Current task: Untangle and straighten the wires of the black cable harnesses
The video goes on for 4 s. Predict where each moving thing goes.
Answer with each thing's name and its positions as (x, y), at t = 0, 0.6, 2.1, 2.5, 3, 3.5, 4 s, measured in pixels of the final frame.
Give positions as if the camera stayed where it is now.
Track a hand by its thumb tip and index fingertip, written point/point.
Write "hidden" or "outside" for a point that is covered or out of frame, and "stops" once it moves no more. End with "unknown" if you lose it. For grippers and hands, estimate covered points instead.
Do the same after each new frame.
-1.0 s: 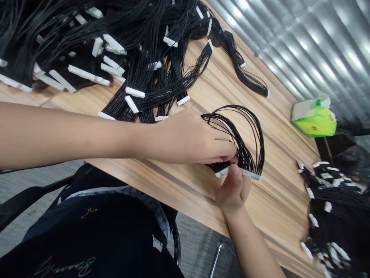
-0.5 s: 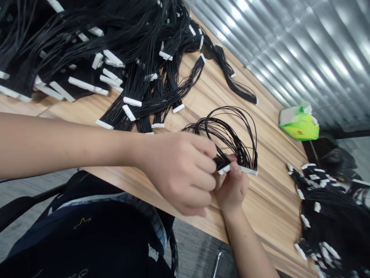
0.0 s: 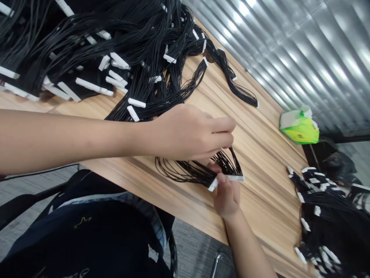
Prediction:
black wire harness with white connectors: (205, 164) (190, 186) (233, 152) (231, 150) (230, 151) (227, 145) (228, 148)
left hand: (224, 146)/(219, 142) (211, 167)/(217, 180) (228, 165)/(209, 165) (224, 161)/(215, 165) (224, 182)/(203, 170) (228, 193)/(205, 185) (222, 164)/(221, 160)
right hand: (220, 173)/(207, 173) (216, 203)/(211, 211) (236, 172)/(221, 171) (233, 171)/(219, 167) (232, 163)/(218, 164) (237, 163)/(222, 162) (231, 171)/(217, 166)

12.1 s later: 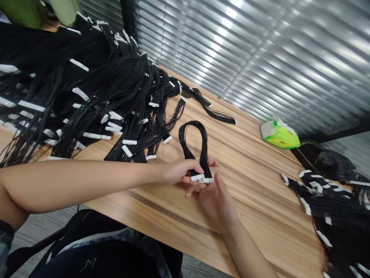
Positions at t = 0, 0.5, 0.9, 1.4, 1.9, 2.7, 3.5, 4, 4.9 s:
black wire harness with white connectors: (195, 151) (194, 157) (191, 156) (193, 158) (226, 152) (219, 153) (194, 166) (184, 176) (194, 185)
left hand: (205, 173)/(220, 171) (211, 184)/(221, 179) (216, 168)/(218, 181) (221, 177)/(218, 184) (212, 164)/(204, 164) (206, 196)/(186, 188) (195, 143)/(195, 142) (202, 150)/(203, 152) (185, 193)/(189, 190)
right hand: (210, 172)/(190, 176) (210, 178)/(191, 187) (209, 179)/(195, 198) (207, 181)/(197, 194) (229, 175)/(226, 191) (230, 174)/(222, 184) (205, 186)/(206, 200) (198, 197)/(201, 209) (223, 205)/(212, 205)

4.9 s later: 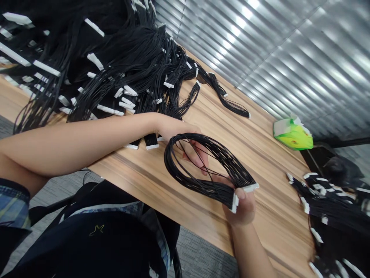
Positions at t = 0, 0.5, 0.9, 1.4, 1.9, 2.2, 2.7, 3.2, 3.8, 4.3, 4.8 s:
black wire harness with white connectors: (205, 168) (213, 155) (221, 151) (251, 146) (240, 147) (238, 147) (232, 144) (211, 152) (204, 153) (202, 162) (204, 169)
left hand: (199, 172)/(200, 172) (219, 169)/(221, 173) (224, 153)/(229, 156) (213, 116)/(222, 103) (224, 166)/(221, 167) (224, 168)/(221, 166) (221, 171)/(198, 146) (208, 102)/(204, 115) (201, 105)/(198, 112) (212, 129)/(220, 130) (216, 162)/(218, 165)
right hand: (234, 189)/(219, 189) (228, 181)/(209, 176) (232, 183)/(220, 178) (256, 172)/(245, 174) (241, 175)/(230, 170) (239, 175)/(229, 171) (242, 167)/(229, 168) (228, 179)/(218, 184) (220, 178)/(213, 186) (221, 180)/(211, 186) (233, 189)/(222, 197)

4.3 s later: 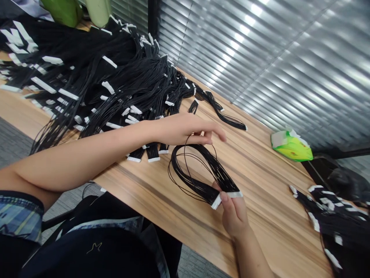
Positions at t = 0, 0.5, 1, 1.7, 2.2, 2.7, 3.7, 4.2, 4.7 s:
black wire harness with white connectors: (201, 174) (203, 181) (198, 176) (206, 170) (213, 166) (220, 165) (236, 161) (234, 161) (226, 160)
left hand: (209, 143)/(217, 144) (214, 174)/(216, 177) unknown
right hand: (220, 193)/(211, 199) (231, 202)/(223, 210) (223, 201)/(207, 208) (225, 199)/(213, 206) (231, 197)/(221, 201) unknown

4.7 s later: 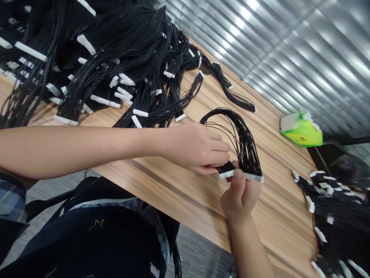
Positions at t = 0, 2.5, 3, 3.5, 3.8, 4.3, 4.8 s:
black wire harness with white connectors: (232, 144) (205, 160) (204, 163) (228, 146) (243, 141) (267, 142) (250, 140)
right hand: (236, 170)/(224, 174) (232, 188)/(215, 193) (228, 192)/(214, 199) unknown

